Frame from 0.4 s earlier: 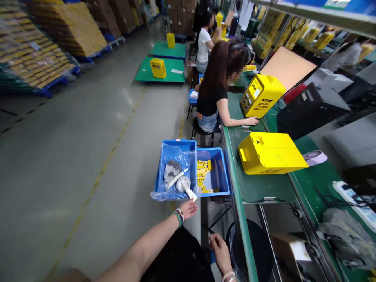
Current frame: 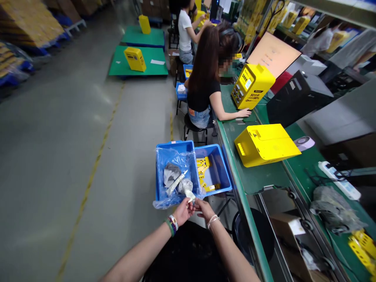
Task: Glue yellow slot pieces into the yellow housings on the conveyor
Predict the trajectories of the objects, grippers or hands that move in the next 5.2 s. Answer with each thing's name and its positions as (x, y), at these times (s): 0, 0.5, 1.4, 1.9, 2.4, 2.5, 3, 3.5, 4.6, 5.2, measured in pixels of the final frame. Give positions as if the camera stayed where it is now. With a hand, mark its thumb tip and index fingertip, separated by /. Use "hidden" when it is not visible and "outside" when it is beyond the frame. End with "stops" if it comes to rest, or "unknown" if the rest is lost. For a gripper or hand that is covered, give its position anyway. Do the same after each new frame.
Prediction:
white glue tube: (189, 194) (198, 189) (200, 188) (202, 194) (205, 195) (205, 196) (204, 199) (223, 202) (230, 202) (242, 202)
left hand: (192, 198)/(193, 204) (208, 205)/(209, 209) (209, 208)/(210, 212) (211, 217)/(210, 227) (214, 225)/(216, 228) (213, 223)/(216, 223) (213, 224)/(212, 226) (227, 234)/(229, 217) (230, 235)/(232, 225) (241, 252)/(229, 239)
right hand: (195, 198)/(194, 205) (210, 204)/(208, 201) (212, 209)/(211, 208) (214, 218)/(214, 221) (211, 222)/(214, 228) (212, 221)/(213, 229) (212, 222)/(212, 229) (232, 229)/(227, 232) (233, 237)/(227, 231) (243, 233)/(233, 219)

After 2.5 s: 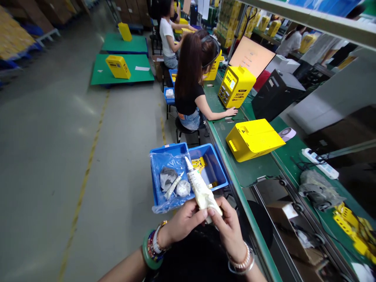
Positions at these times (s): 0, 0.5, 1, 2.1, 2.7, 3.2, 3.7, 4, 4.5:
white glue tube: (201, 190) (201, 193) (218, 193) (224, 191) (234, 190) (231, 191) (231, 190) (233, 190) (235, 197)
left hand: (210, 211)/(213, 213) (210, 212)/(211, 216) (224, 220)/(225, 206) (225, 219)/(227, 211) (236, 232)/(226, 223) (228, 220)/(228, 225) (228, 218)/(227, 223) (229, 218)/(227, 224) (231, 223)/(228, 228)
right hand: (209, 210)/(211, 218) (210, 211)/(210, 218) (227, 214)/(224, 219) (229, 221)/(223, 217) (236, 216)/(227, 206) (231, 217)/(225, 213) (230, 219)/(226, 214) (231, 220)/(227, 214) (232, 224)/(227, 217)

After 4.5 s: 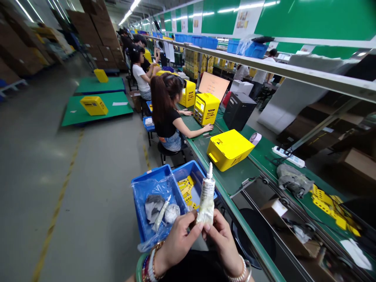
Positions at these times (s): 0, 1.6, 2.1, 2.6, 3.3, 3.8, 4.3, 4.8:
white glue tube: (207, 199) hidden (338, 206) (326, 200) (328, 207) (347, 223) (375, 237) (375, 229)
white tissue: (355, 253) (355, 253) (351, 238) (333, 230) (301, 215) (309, 233) (318, 239) (317, 235)
right hand: (205, 223)/(203, 221) (373, 254)/(347, 242) (373, 242)/(372, 245) unknown

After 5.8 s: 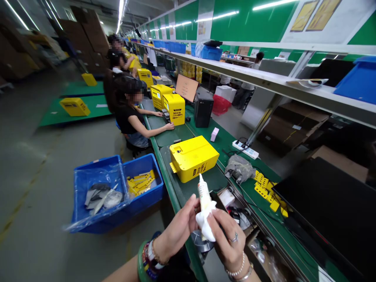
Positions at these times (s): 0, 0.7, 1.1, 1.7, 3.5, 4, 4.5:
white glue tube: (205, 201) (207, 202) (188, 196) (120, 184) hidden hidden (136, 172)
white tissue: (206, 223) (220, 214) (189, 214) (121, 197) hidden hidden (128, 182)
left hand: (197, 197)/(211, 201) (203, 206)/(208, 203) (175, 210)/(180, 214) (106, 190)/(117, 192) unknown
right hand: (213, 226)/(208, 217) (211, 217)/(211, 209) (195, 201)/(191, 199) (121, 191)/(124, 188) unknown

